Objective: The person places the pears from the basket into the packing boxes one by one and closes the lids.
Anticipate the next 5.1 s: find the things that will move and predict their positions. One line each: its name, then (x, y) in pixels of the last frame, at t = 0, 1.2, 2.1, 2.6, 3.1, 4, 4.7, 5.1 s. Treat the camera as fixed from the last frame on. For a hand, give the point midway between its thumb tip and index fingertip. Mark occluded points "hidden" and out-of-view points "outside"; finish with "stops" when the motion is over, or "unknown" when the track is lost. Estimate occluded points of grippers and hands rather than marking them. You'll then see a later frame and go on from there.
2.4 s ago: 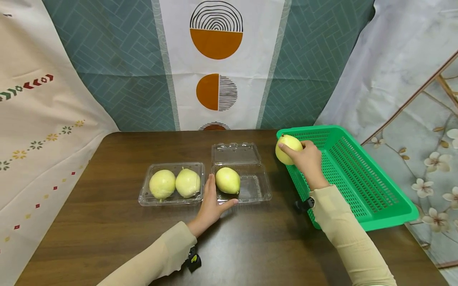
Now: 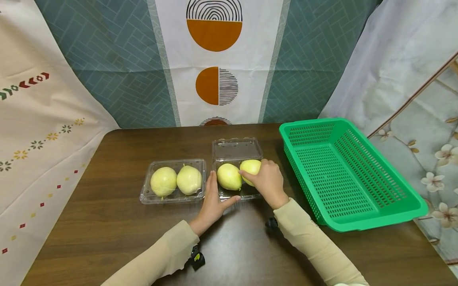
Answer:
clear plastic clamshell box: (240, 170) (239, 170) (239, 170) (238, 170) (238, 170) (238, 169) (239, 165) (238, 161)
left hand: (224, 184) (224, 183) (223, 179) (221, 168) (218, 153) (213, 144) (212, 139) (209, 134)
right hand: (248, 171) (249, 165) (253, 160) (257, 150) (260, 143) (258, 143) unknown

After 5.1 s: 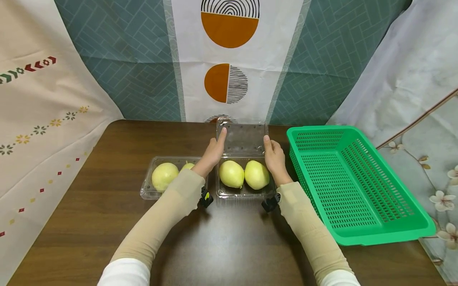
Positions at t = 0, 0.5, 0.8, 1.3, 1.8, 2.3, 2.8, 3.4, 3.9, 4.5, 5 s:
clear plastic clamshell box: (243, 163) (244, 161) (244, 162) (246, 163) (245, 166) (246, 168) (247, 173) stops
left hand: (216, 133) (215, 128) (216, 129) (213, 129) (212, 134) (215, 139) (215, 149) (214, 153) (217, 164) (215, 173) (216, 181)
right hand: (266, 138) (269, 135) (270, 134) (270, 135) (274, 139) (276, 142) (277, 147) (280, 156) (278, 171) (276, 179) (273, 183)

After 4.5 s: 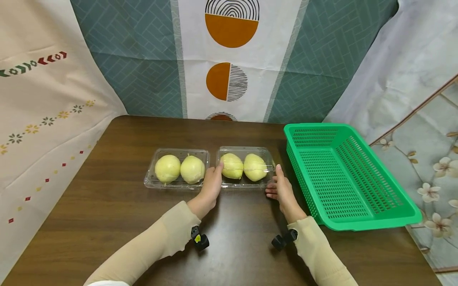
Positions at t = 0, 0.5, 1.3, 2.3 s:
left hand: (216, 165) (217, 172) (223, 181) unknown
right hand: (273, 172) (271, 176) (268, 181) unknown

